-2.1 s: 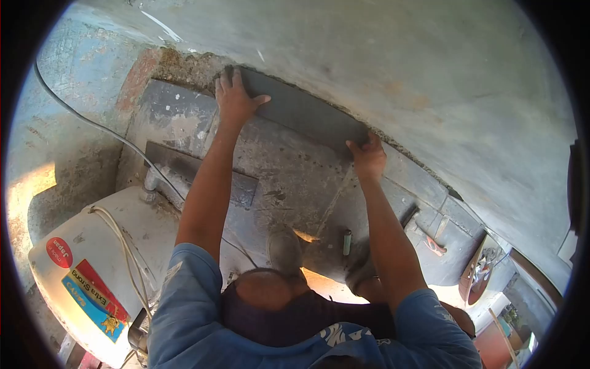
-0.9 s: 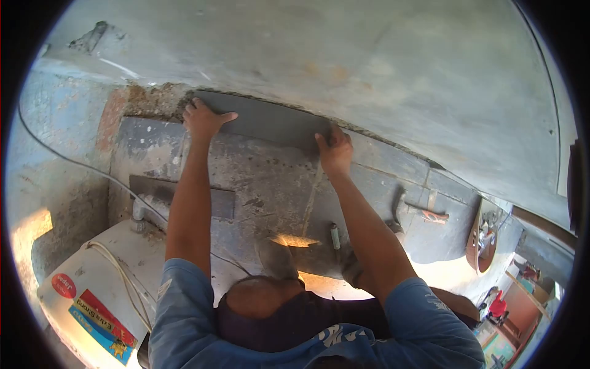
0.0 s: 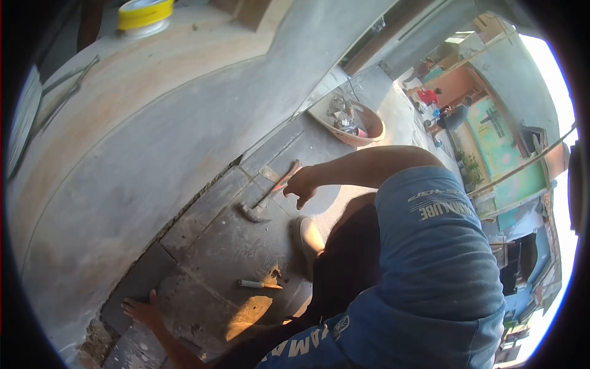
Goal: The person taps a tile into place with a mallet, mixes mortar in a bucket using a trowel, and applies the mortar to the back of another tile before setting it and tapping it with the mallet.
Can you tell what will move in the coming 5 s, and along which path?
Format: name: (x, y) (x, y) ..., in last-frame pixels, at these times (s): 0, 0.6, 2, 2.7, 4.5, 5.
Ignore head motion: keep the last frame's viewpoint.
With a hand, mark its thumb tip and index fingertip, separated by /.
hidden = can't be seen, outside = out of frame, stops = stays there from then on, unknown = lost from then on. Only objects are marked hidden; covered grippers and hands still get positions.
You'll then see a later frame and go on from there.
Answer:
left hand: (152, 292)/(123, 298) (152, 289)/(134, 291) unknown
right hand: (299, 210)/(287, 195) (327, 207)/(323, 199) (290, 14)/outside outside (383, 290)/(387, 290) unknown

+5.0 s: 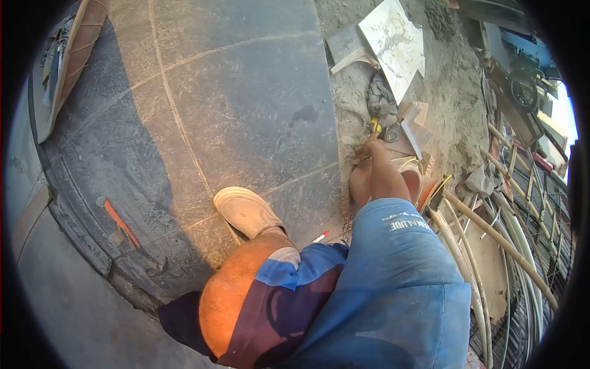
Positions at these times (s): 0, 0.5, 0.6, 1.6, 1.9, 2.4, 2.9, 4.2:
mallet with amber head and green handle: hidden hidden (388, 96) (186, 207) (167, 287) (185, 315) (187, 314) (208, 332)

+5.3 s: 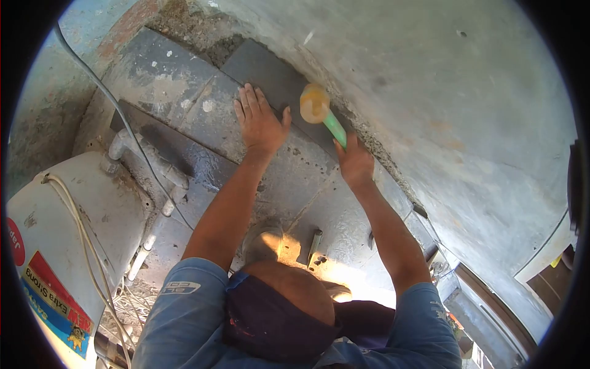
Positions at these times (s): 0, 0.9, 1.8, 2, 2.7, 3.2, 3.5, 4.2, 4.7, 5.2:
mallet with amber head and green handle: (324, 113) (342, 145) (346, 144) (382, 185) (377, 133) (350, 116) (278, 62) (281, 73) (331, 93) (297, 56)
left hand: (285, 109)/(255, 88) (310, 113)/(287, 81) (309, 113)/(286, 79) (311, 114)/(284, 80) (288, 110)/(261, 90) (280, 108)/(247, 84) stops
right hand: (333, 139)/(346, 135) (349, 174)/(361, 166) (352, 177)/(362, 172) (362, 203)/(368, 194) (336, 102)/(333, 111) (318, 91)/(315, 101) (256, 47)/(264, 56) (246, 56)/(250, 70) (288, 72)/(289, 82) (249, 58)/(257, 55)

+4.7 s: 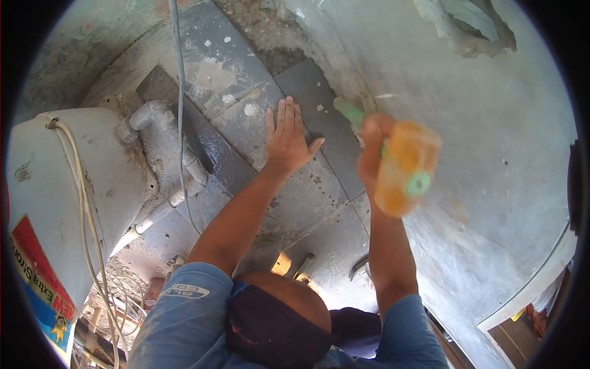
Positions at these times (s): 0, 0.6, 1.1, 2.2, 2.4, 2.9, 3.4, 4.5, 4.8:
mallet with amber head and green handle: (395, 157) (378, 113) (387, 141) (369, 89) (384, 133) (409, 181) (404, 192) (409, 192) (402, 188)
left hand: (320, 138)/(294, 103) (320, 139)/(294, 104) (354, 132)/(354, 108) (327, 158)/(302, 112) stops
right hand: (366, 124)/(363, 133) (337, 95)/(341, 94) (356, 159)/(373, 127) (374, 103)/(382, 49) (388, 137)/(397, 92) (412, 193)/(427, 153) (411, 201)/(422, 166) (411, 202)/(421, 169) (406, 201)/(416, 170)

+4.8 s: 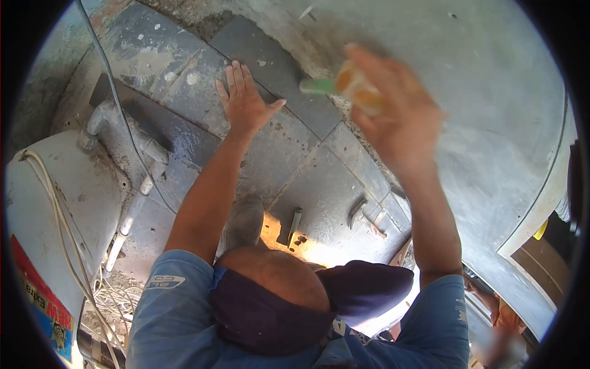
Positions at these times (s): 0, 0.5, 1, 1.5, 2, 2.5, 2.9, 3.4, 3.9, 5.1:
mallet with amber head and green handle: (347, 88) (358, 98) (379, 121) (379, 121) (365, 96) (329, 50) (279, 8) (275, 8) (269, 11) (344, 83)
left hand: (281, 101)/(242, 65) (281, 101)/(242, 65) (307, 116)/(289, 70) (306, 118)/(287, 73) (305, 118)/(275, 71) (305, 118)/(266, 75) (304, 117)/(266, 75) (305, 117)/(266, 75) (304, 117)/(266, 74) (284, 95)/(254, 52)
right hand: (360, 105)/(349, 57) (361, 116)/(355, 67) (382, 131)/(387, 93) (381, 132)/(387, 93) (371, 111)/(375, 66) (346, 61)/(337, 3) (283, 26)/outside (300, 18)/outside (296, 24)/outside (360, 92)/(353, 40)

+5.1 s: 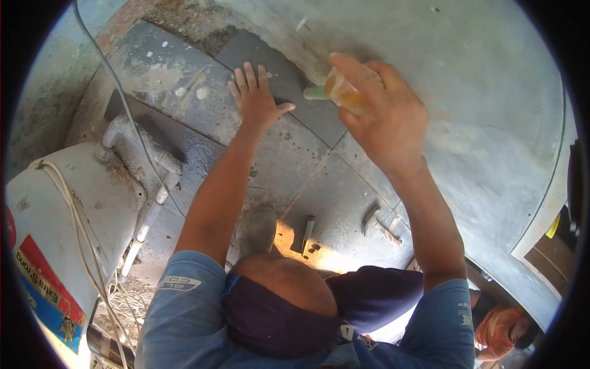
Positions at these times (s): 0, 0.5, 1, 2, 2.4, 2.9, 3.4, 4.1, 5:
mallet with amber head and green handle: (338, 91) (357, 109) (340, 108) (378, 117) (366, 123) (375, 128) (388, 110) (288, 32) (412, 232)
left hand: (291, 105)/(259, 65) (294, 95)/(273, 51) (294, 97)/(273, 50) (296, 97)/(274, 51) (294, 96)/(273, 52) (297, 132)/(278, 100) (311, 126)/(274, 96) (308, 125)/(273, 96) (353, 171)/(355, 146)
right hand: (356, 98)/(341, 48) (369, 118)/(352, 77) (357, 118)/(328, 83) (382, 125)/(374, 104) (372, 134)/(364, 95) (378, 146)/(390, 110) (389, 127)/(414, 94) (301, 47)/outside (415, 243)/(435, 230)

